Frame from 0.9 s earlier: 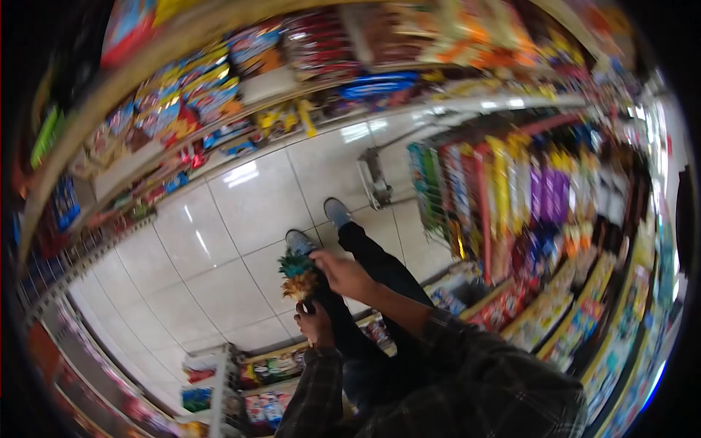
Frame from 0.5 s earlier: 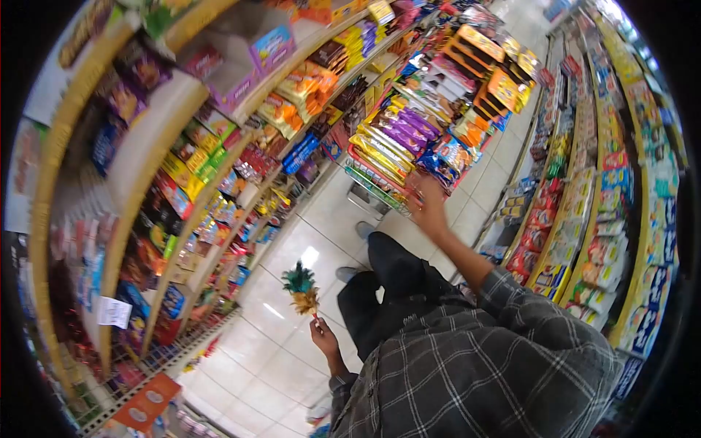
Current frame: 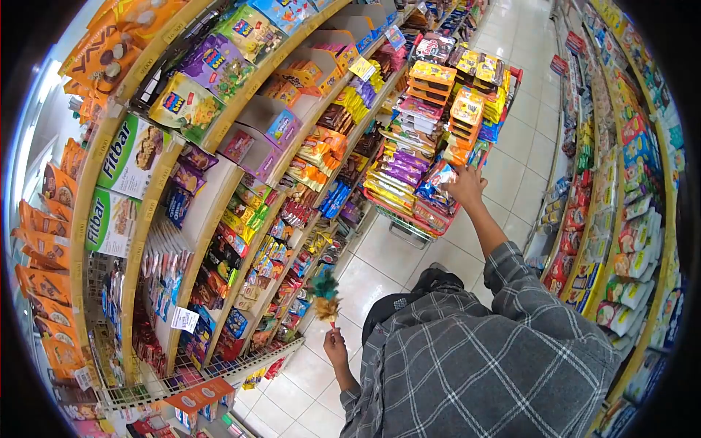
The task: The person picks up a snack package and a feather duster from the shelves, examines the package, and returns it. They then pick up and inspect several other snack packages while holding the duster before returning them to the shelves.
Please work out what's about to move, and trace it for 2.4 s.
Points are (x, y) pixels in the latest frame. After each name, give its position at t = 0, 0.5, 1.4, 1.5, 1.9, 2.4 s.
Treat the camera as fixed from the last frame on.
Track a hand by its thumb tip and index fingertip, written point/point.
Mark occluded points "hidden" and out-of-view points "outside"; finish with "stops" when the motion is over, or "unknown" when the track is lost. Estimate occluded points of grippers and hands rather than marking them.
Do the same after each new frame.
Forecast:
green and tan feather duster: (324, 297) (414, 230) (347, 259) (349, 262) (373, 253) (399, 248)
Malkist cracker package: (442, 176) (394, 212) (400, 261) (401, 257) (416, 249) (407, 265)
left hand: (336, 329)/(340, 330) (399, 283)/(397, 279) (363, 314)/(357, 310) (372, 318)/(369, 311) (393, 311)/(392, 301) (395, 304)/(391, 300)
right hand: (443, 187)/(458, 171) (414, 204)/(403, 208) (394, 232)/(379, 261) (398, 228)/(383, 256) (409, 236)/(399, 252) (403, 223)/(382, 248)

